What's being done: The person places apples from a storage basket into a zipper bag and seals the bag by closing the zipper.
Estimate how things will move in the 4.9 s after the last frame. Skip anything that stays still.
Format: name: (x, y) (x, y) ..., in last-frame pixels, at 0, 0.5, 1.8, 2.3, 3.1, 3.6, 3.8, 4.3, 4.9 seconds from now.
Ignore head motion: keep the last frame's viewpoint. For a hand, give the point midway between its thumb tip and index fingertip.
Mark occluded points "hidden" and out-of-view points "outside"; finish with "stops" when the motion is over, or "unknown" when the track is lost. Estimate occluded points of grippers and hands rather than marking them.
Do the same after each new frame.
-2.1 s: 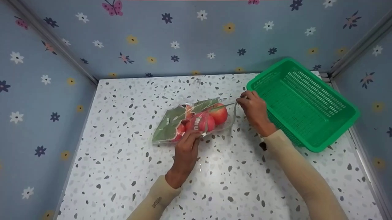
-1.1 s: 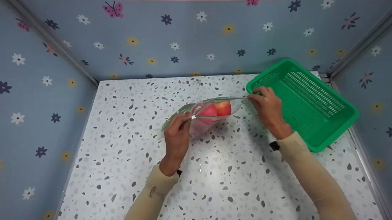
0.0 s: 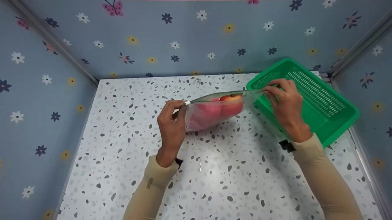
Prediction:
clear zipper bag of apples: (216, 110) (220, 107) (230, 106) (230, 109) (243, 124) (244, 122) (245, 121) (241, 117) (227, 111)
left hand: (183, 103) (181, 95) (188, 87) (187, 87) (193, 89) (194, 90) (195, 89) (194, 88) (190, 86)
right hand: (259, 88) (267, 81) (282, 72) (269, 78) (195, 84) (195, 83) (197, 83) (205, 83) (214, 80)

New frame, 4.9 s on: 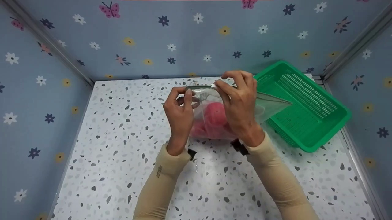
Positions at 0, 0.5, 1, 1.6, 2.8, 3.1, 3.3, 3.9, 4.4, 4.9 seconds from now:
clear zipper bag of apples: (223, 112) (222, 111) (222, 111) (221, 111) (220, 115) (224, 129) (226, 139) (224, 147) (222, 155) (220, 162)
left hand: (186, 88) (181, 87) (179, 86) (177, 86) (176, 93) (183, 108) (188, 118) (192, 136) (194, 152) (196, 168)
right hand: (210, 81) (225, 78) (239, 77) (250, 76) (270, 88) (274, 109) (274, 122) (264, 146) (252, 161) (245, 173)

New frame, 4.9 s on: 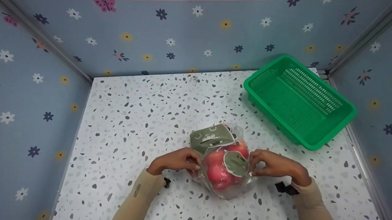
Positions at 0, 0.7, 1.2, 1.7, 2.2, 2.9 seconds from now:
clear zipper bag of apples: (221, 159) (223, 165) (223, 165) (223, 164) (216, 151) (212, 139)
left hand: (196, 167) (186, 140) (187, 135) (185, 132) (180, 112) (179, 101)
right hand: (246, 172) (248, 149) (235, 126) (238, 123) (237, 109) (233, 100)

